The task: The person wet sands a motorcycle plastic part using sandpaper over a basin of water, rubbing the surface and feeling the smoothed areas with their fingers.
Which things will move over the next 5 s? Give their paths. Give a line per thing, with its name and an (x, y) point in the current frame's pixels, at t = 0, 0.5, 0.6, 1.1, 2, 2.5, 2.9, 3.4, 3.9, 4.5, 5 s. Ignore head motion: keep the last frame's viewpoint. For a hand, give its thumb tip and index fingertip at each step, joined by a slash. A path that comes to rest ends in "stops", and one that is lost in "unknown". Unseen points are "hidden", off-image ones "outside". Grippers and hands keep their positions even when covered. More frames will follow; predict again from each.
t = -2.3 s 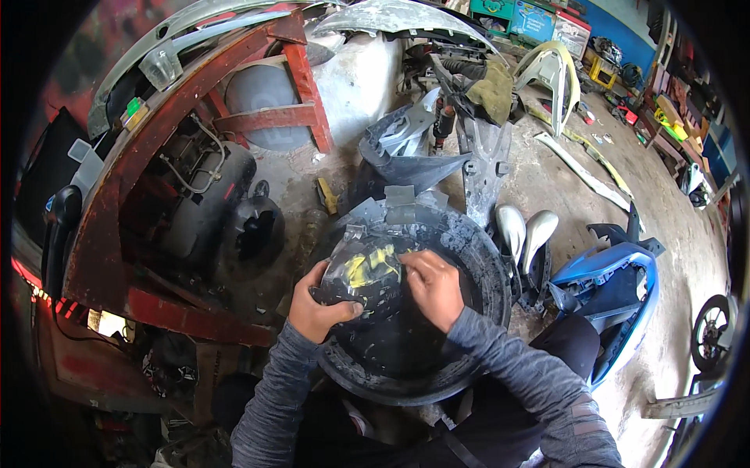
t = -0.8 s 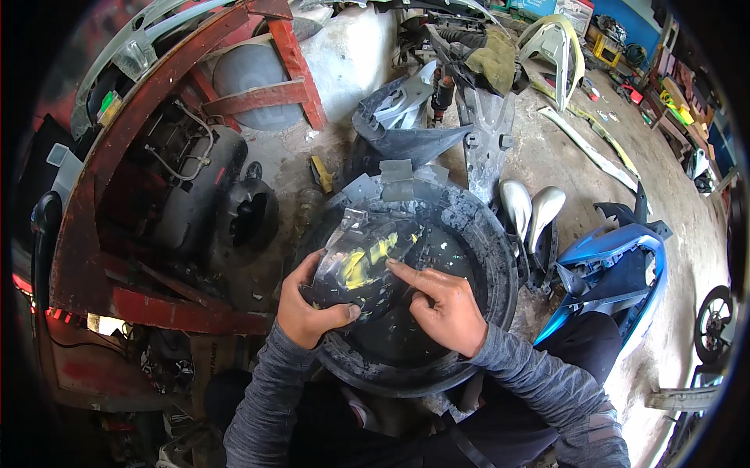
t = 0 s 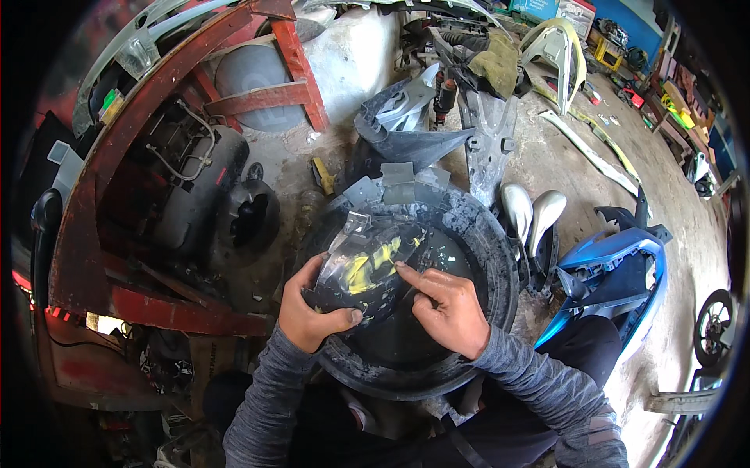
black plastic motorcycle part with yellow putty: (366, 267) (366, 267) (365, 266) (371, 272) (380, 267) (377, 267) (380, 264) (375, 267) (375, 267) (378, 270) (385, 281)
small gray piece of sandpaper: hidden hidden hidden (414, 284) (429, 270) (420, 278) (426, 269) (415, 288) (418, 289) (413, 291) (415, 309)
left hand: (356, 312)/(335, 256) (356, 311)/(336, 256) (356, 310)/(335, 255) (372, 313)/(348, 261) (379, 315)/(359, 261) (374, 314)/(355, 262) (376, 313)/(356, 260) (374, 315)/(356, 261) (375, 314)/(356, 259) (379, 317)/(359, 262) (400, 334)/(372, 283)
right hand: (423, 296)/(402, 264) (422, 300)/(398, 269) (425, 292)/(402, 264) (406, 269)/(404, 260) (413, 255)/(422, 255) (404, 263)/(414, 263) (409, 254)/(418, 256) (405, 261)/(415, 264) (410, 258)/(419, 260) (409, 261)/(417, 267) (423, 273)/(432, 273)

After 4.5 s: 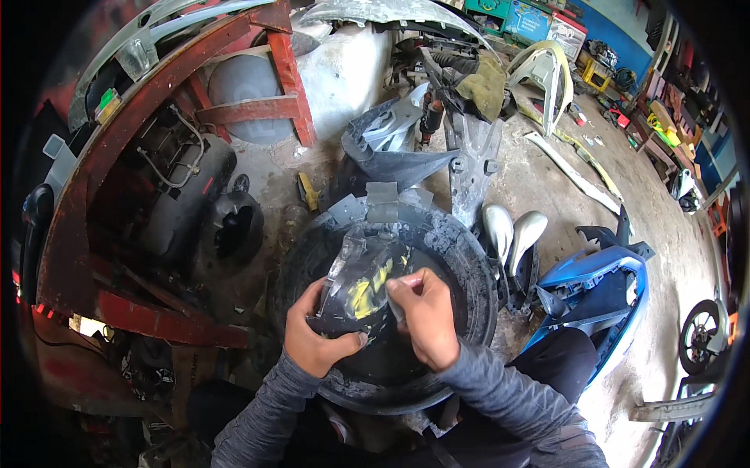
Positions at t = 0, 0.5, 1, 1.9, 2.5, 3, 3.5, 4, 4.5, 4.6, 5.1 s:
black plastic motorcycle part with yellow putty: (362, 287) (369, 298) (382, 316) (384, 315) (384, 318) (377, 318) (379, 319) (383, 318) (393, 319) (395, 322) (393, 327)
small gray piece of sandpaper: (396, 308) (398, 325) (414, 337) (416, 345) (422, 308) (421, 345) (428, 365) (425, 346) (420, 357) (419, 362) (425, 364)
left hand: (363, 332)/(344, 278) (383, 349)/(356, 299) (394, 368)/(363, 323) (398, 371)/(366, 325) (395, 374)/(364, 327) (385, 375)/(354, 323) (387, 375)/(354, 325) (391, 375)/(357, 327) (394, 371)/(395, 359) (397, 370)/(395, 361) (399, 371)/(401, 367)
right hand: (393, 279)/(400, 284) (406, 290)/(415, 290) (413, 303)/(423, 303) (419, 312)/(426, 311) (420, 294)/(427, 294) (417, 321)/(411, 298) (425, 347)/(414, 319) (421, 338)/(418, 324) (415, 340)/(417, 335) (416, 343)/(417, 339) (422, 355)/(430, 349)

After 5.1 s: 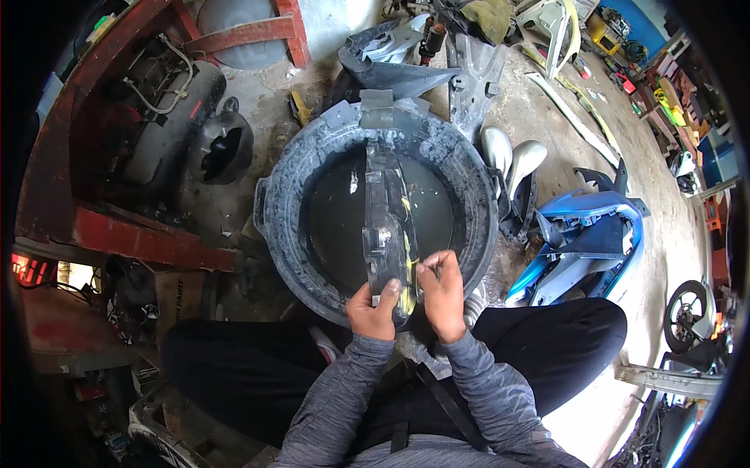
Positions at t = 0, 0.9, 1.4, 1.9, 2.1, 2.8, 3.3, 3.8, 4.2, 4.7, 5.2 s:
small gray piece of sandpaper: (422, 276) (431, 278) (426, 265) (428, 260) (428, 258) (428, 255) (427, 270) (427, 285) hidden hidden hidden
right hand: (419, 265)/(428, 260) (426, 268)/(435, 274) (421, 264)/(430, 273) (421, 264)/(429, 273) (421, 262)/(428, 269) (419, 261)/(430, 273) (419, 269)/(427, 281) (418, 267)/(426, 279) (417, 256)/(425, 269) (418, 264)/(427, 277) (417, 262)/(426, 276)

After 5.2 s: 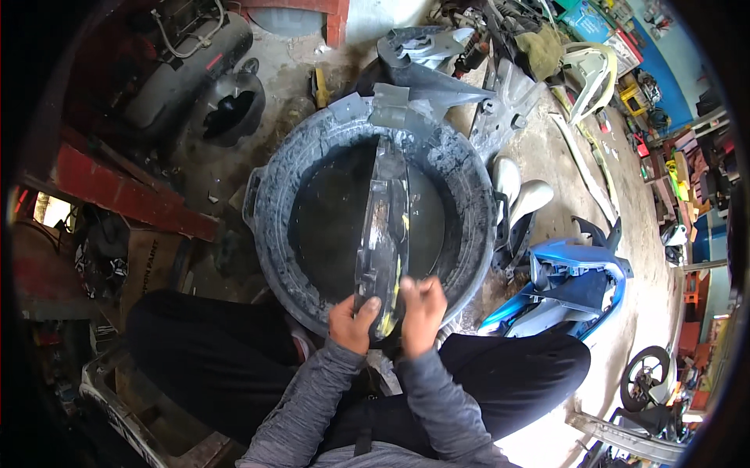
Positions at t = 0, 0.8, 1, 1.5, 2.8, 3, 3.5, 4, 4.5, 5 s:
left hand: (376, 292)/(381, 291) (373, 287)/(381, 288) (371, 286)/(378, 285) (367, 286)/(378, 284) (353, 282)/(369, 282) (359, 282)/(373, 278) (378, 283)/(392, 275) (390, 274)/(399, 277) (370, 264)/(387, 264) (370, 268)/(387, 273)
right hand: (407, 278)/(413, 294) (407, 271)/(413, 285) (403, 269)/(410, 284) (416, 278)/(413, 250) (414, 292)/(402, 258) (407, 305)/(404, 276) (415, 294)/(420, 280) (422, 295)/(424, 309) (414, 291)/(420, 302) (415, 295)/(421, 308)

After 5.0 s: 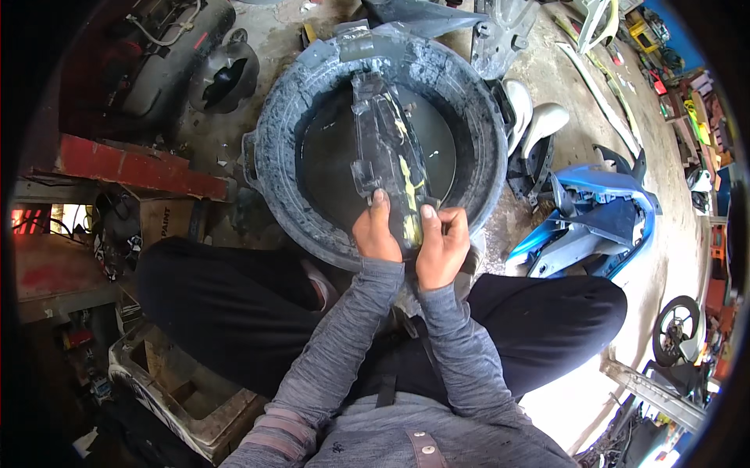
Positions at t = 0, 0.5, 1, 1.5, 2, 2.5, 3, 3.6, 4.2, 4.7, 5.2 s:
small gray piece of sandpaper: (430, 205) (425, 221) (423, 240) (426, 235) (431, 217) (435, 204) (438, 211) (439, 212) (430, 237) hidden hidden

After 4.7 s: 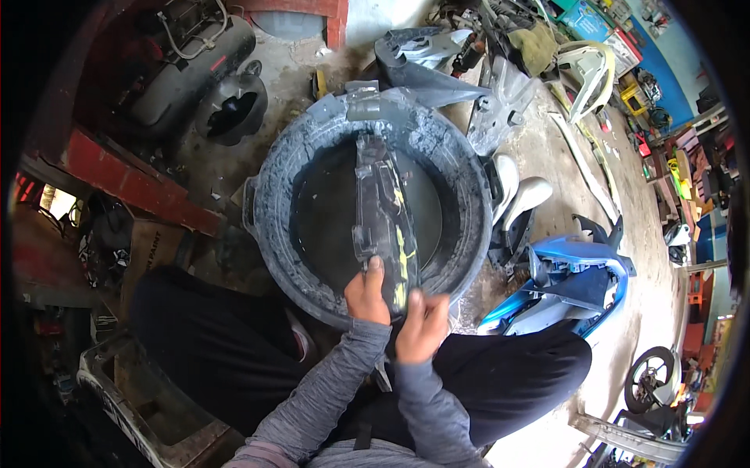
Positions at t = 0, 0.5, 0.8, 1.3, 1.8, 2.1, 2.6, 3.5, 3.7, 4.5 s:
small gray piece of sandpaper: hidden hidden hidden hidden hidden hidden (405, 233) (407, 307) (413, 291) (414, 286)
right hand: (417, 285)/(419, 298) (415, 281)/(419, 293) (412, 287)/(416, 298) (409, 286)/(413, 298) (418, 217)/(422, 211) (417, 222)/(419, 218) (413, 238)/(410, 233) (407, 309)/(410, 299) (406, 296)/(412, 293) (408, 286)/(415, 297)

